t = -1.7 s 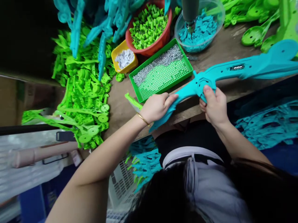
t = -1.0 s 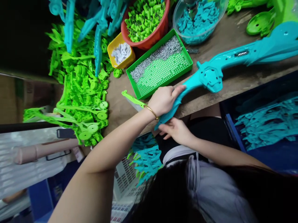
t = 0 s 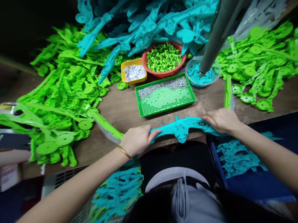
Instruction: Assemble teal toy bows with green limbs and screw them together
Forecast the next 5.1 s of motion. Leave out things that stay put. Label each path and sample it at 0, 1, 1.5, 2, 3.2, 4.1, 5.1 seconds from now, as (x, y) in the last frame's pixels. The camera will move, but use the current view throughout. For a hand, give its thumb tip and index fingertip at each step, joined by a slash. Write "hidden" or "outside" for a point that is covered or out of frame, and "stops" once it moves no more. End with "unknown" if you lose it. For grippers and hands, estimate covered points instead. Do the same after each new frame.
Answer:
teal toy bow with green limbs: (181, 129) (185, 127) (184, 128) (187, 126) (180, 126) (178, 124) (165, 127)
gray electric screwdriver: (220, 32) (220, 32) (220, 32) (220, 32) (220, 32) (175, 48) (170, 70)
left hand: (159, 130)/(148, 134) (164, 128)/(155, 134) (163, 129)/(155, 133) (166, 125)/(158, 133) (161, 127)/(152, 133) (127, 114)/(118, 108) (122, 112)/(120, 111)
right hand: (201, 117)/(209, 120) (198, 106)/(191, 101) (194, 115)/(187, 113) (207, 62)/(206, 63) (196, 122)/(195, 118) (133, 70)/(138, 58) (128, 84)/(134, 73)

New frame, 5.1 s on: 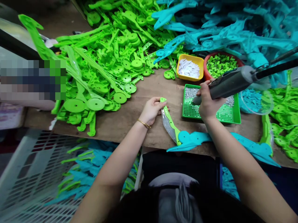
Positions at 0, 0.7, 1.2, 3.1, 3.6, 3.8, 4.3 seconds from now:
teal toy bow with green limbs: (210, 138) (198, 141) (197, 142) (220, 136) (210, 133) (209, 132) (198, 134)
gray electric screwdriver: (227, 85) (208, 69) (197, 72) (219, 83) (237, 82) (236, 82) (237, 117)
left hand: (168, 103)/(164, 101) (172, 103)/(167, 101) (173, 102)/(167, 102) (180, 124)/(168, 111) (184, 132)/(171, 119) stops
right hand: (202, 84)/(206, 75) (171, 72)/(174, 63) (160, 77)/(165, 76) (183, 96)/(190, 89) (211, 85)/(210, 86) (209, 85)/(210, 86) (201, 124)/(214, 109)

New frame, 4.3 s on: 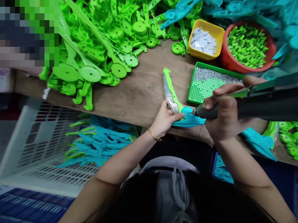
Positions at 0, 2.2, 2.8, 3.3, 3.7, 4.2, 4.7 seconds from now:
teal toy bow with green limbs: (203, 120) (223, 129) (213, 118) (213, 118) (228, 137) (223, 134) (237, 112)
gray electric screwdriver: (254, 105) hidden (264, 68) (265, 69) (241, 125) (232, 117) (260, 75)
left hand: (188, 115)/(176, 101) (184, 109)/(177, 101) (175, 118)/(168, 107) (175, 118)/(170, 118) (175, 117)/(167, 118) (174, 119)/(163, 116) (167, 112)/(164, 110)

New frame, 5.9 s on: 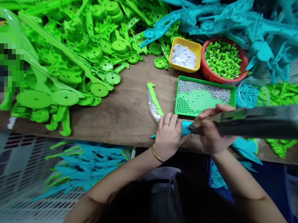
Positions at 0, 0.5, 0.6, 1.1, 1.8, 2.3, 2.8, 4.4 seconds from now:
teal toy bow with green limbs: (188, 128) (201, 132) (201, 131) (200, 135) (200, 135) (198, 134) (195, 131) (202, 132)
gray electric screwdriver: (249, 124) (243, 103) (243, 103) (247, 126) (249, 124) (247, 122) (246, 119) (263, 121)
left hand: (186, 133)/(180, 122) (186, 135)/(182, 123) (187, 132)/(183, 126) (188, 131)/(182, 124) (187, 131)/(187, 125) (186, 132)/(187, 123) (185, 130)/(184, 124) (202, 142)/(194, 121)
right hand: (201, 121)/(221, 106) (205, 101)/(218, 93) (204, 102)/(216, 93) (215, 121)/(232, 107) (207, 122)/(224, 109) (206, 119)/(219, 108) (203, 116)/(216, 106) (227, 114)/(243, 104)

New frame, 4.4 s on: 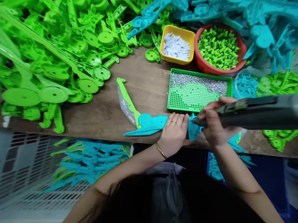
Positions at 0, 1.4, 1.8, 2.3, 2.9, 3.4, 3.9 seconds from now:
teal toy bow with green limbs: (194, 127) (194, 126) (185, 126) (184, 126) (183, 123) (179, 126) (175, 126)
gray electric screwdriver: (251, 114) hidden (273, 102) (264, 95) (274, 123) (296, 102) (274, 100)
left hand: (196, 138)/(188, 116) (195, 140)/(187, 114) (187, 142)/(180, 115) (195, 145)/(191, 118) (196, 129)/(195, 119) (191, 130)/(191, 120) (192, 132)/(184, 120)

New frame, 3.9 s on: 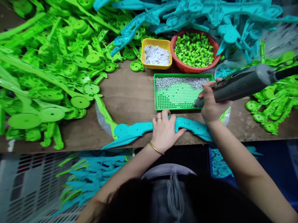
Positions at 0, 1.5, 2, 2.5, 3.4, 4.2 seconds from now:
teal toy bow with green limbs: (167, 126) (169, 123) (171, 122) stops
gray electric screwdriver: (238, 85) (246, 80) (266, 117) (272, 112) (284, 103) (293, 80)
left hand: (184, 129)/(175, 119) (198, 133)/(193, 117) (199, 129)/(193, 114) (200, 129)/(193, 114) (199, 129)/(194, 114) (187, 125)/(181, 111)
right hand: (208, 85)/(213, 83) (212, 86)/(219, 80) (231, 115)/(248, 101) unknown

